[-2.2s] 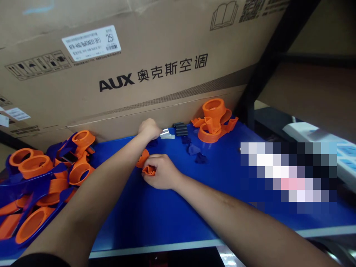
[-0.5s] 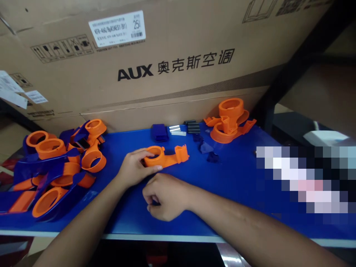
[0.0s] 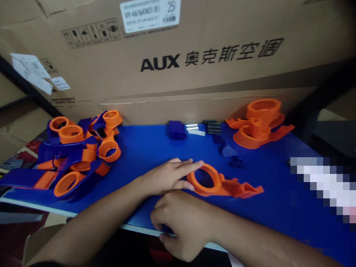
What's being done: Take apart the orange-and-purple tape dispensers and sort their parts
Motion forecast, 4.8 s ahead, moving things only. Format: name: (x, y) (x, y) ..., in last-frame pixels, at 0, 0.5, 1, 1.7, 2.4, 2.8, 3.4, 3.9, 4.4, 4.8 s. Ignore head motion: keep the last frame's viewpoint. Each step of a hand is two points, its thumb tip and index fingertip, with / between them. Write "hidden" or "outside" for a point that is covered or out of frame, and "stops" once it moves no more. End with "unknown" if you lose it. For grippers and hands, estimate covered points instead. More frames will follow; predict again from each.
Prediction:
orange dispenser frame: (221, 185) (244, 190) stops
orange tape dispenser body: (109, 147) (100, 138) (108, 137) (122, 136) (154, 154) (174, 177) (176, 192) (177, 197) (177, 199) (176, 196)
purple dispenser cover: hidden hidden hidden hidden (137, 155) (155, 165) (146, 196) (150, 202) (157, 204) (158, 201)
left hand: (195, 190)/(203, 162) (130, 140)/(119, 138) (133, 146)/(127, 147) (140, 140)/(140, 141) (173, 175)/(171, 179) (183, 203)/(192, 198) (167, 166)/(167, 167) (166, 167)/(164, 169) (165, 166)/(164, 167) (165, 163)/(165, 163)
right hand: (168, 235)/(162, 233) (149, 204)/(139, 193) (157, 181)/(164, 161) (166, 169)/(174, 151) (174, 149)/(171, 147) (170, 148)/(171, 150) (166, 153)/(166, 162) (163, 159)/(163, 166) (164, 157)/(162, 164) (165, 153)/(164, 163)

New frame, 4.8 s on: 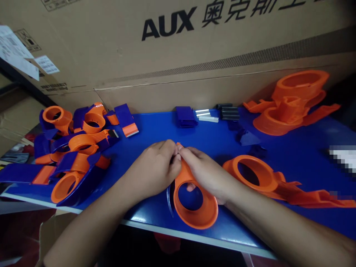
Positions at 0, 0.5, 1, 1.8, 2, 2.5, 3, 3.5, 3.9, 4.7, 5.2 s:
orange tape dispenser body: (193, 195) (190, 183) (195, 193) (192, 195) (190, 192) (190, 181) (188, 189) (188, 185) (192, 184) (189, 188) (190, 190)
purple dispenser cover: (170, 200) (170, 151) hidden hidden hidden (171, 150) (168, 118) (165, 117) stops
left hand: (176, 156)/(176, 155) (180, 154)/(189, 138) (177, 174)/(185, 127) (178, 163)/(188, 137) (174, 159)/(183, 132) (169, 136)/(176, 132) (173, 108)/(164, 113) (170, 131)/(164, 121) (177, 126)/(179, 120) (179, 155)/(178, 147) (176, 152)/(172, 146)
right hand: (175, 143)/(173, 155) (183, 139)/(184, 141) (177, 160)/(186, 148) (179, 151)/(194, 151) (178, 147)/(191, 149) (195, 133)/(191, 142) (184, 141)/(186, 152) (184, 141)/(180, 145) (181, 141)/(175, 141) (183, 141)/(172, 155) (181, 144)/(172, 153)

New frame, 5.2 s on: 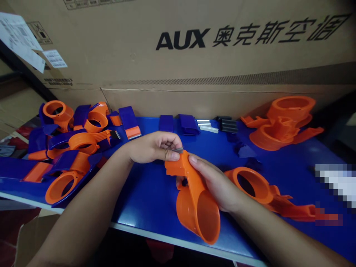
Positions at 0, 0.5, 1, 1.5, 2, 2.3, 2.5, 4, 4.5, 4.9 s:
orange tape dispenser body: (196, 198) (197, 199) (197, 202) (200, 204) (199, 196) (200, 197) (200, 198) (207, 199) (206, 199) (201, 210)
small purple side plate: hidden hidden hidden (177, 160) (182, 152) (185, 154) (185, 156) (187, 154) (175, 144) (202, 140)
metal cutter blade: (178, 150) (180, 149) (186, 153) (184, 155) (194, 150) (196, 150) (196, 151) (204, 153) (201, 151) (187, 159)
left hand: (184, 160)/(179, 154) (186, 150)/(179, 152) (184, 153)/(188, 157) (186, 150)/(187, 153) (192, 165)/(195, 151) (190, 169)/(196, 155) (188, 167)/(196, 157) (194, 170)/(200, 158) (176, 150)/(185, 148) (201, 140)/(204, 135)
right hand: (189, 153)/(178, 160) (187, 152)/(174, 166) (191, 148)/(172, 164) (189, 151)/(192, 158) (197, 148)/(201, 154) (198, 149)/(202, 154) (198, 150)/(203, 156) (208, 151)/(214, 159) (208, 151)/(214, 158) (193, 156)/(194, 160)

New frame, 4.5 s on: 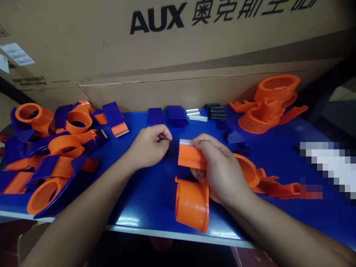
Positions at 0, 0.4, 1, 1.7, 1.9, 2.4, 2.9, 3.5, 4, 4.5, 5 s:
orange tape dispenser body: (192, 190) (190, 200) (191, 202) (191, 184) (190, 188) (193, 191) (193, 196) (188, 189) (188, 189) (184, 185) (185, 186)
small purple side plate: (162, 137) (188, 130) (249, 139) hidden hidden hidden hidden hidden hidden hidden hidden
metal cutter blade: (186, 142) (174, 151) (179, 145) (187, 137) (183, 139) (183, 141) (179, 140) (204, 112) hidden hidden hidden
black roller: hidden hidden hidden hidden hidden hidden (178, 146) (183, 142) (183, 142) (187, 137) (221, 112)
left hand: (164, 143)/(172, 140) (187, 130)/(190, 124) (242, 142)/(245, 140) (175, 142)/(175, 135) (179, 145)/(182, 133) (177, 149)/(179, 142) (176, 140)/(170, 140) (203, 116)/(201, 112) (207, 108)/(198, 105) (180, 135)/(183, 137) (223, 116)/(219, 113)
right hand: (193, 140)/(199, 147) (180, 148)/(181, 151) (184, 150)/(181, 149) (193, 134)/(196, 141) (189, 136)/(191, 142) (188, 140)/(188, 142) (182, 145)/(184, 145) (190, 143)/(186, 140) (191, 143)/(187, 141) (191, 139)/(189, 135) (192, 140)/(189, 136)

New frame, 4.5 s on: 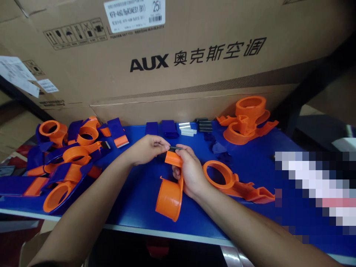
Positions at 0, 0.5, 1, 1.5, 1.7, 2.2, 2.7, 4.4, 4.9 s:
orange tape dispenser body: (171, 188) (173, 188) (174, 187) (172, 172) (170, 177) (135, 151) (127, 129) (124, 130) (128, 134)
black roller: (174, 148) (206, 127) (206, 124) hidden hidden hidden hidden hidden hidden
left hand: (169, 146)/(171, 148) (208, 130)/(204, 127) (205, 121)/(201, 119) (175, 186)/(164, 151) (171, 202)/(164, 167) (136, 151)/(135, 149) (137, 129)/(128, 130) (127, 119)/(125, 124) unknown
right hand: (177, 150)/(177, 146) (178, 150)/(177, 147) (180, 150)/(178, 148) (186, 147)/(185, 144) (185, 146)/(184, 144) (173, 151)/(172, 146) (168, 156)/(169, 148) (163, 163)/(163, 153) (162, 162)/(162, 153)

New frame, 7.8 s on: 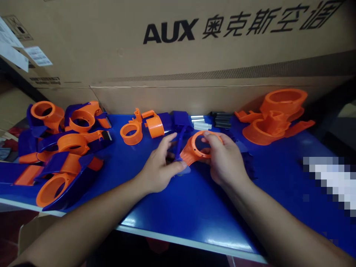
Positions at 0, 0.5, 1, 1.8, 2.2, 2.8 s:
orange-and-purple tape dispenser: (191, 147) (189, 139) (182, 131) (183, 139) (177, 139) (182, 144)
left hand: (185, 161)/(178, 133) (176, 156)/(172, 132) (176, 164)/(171, 135) (186, 169)/(186, 162) (187, 173)/(183, 168) (186, 171)/(181, 170)

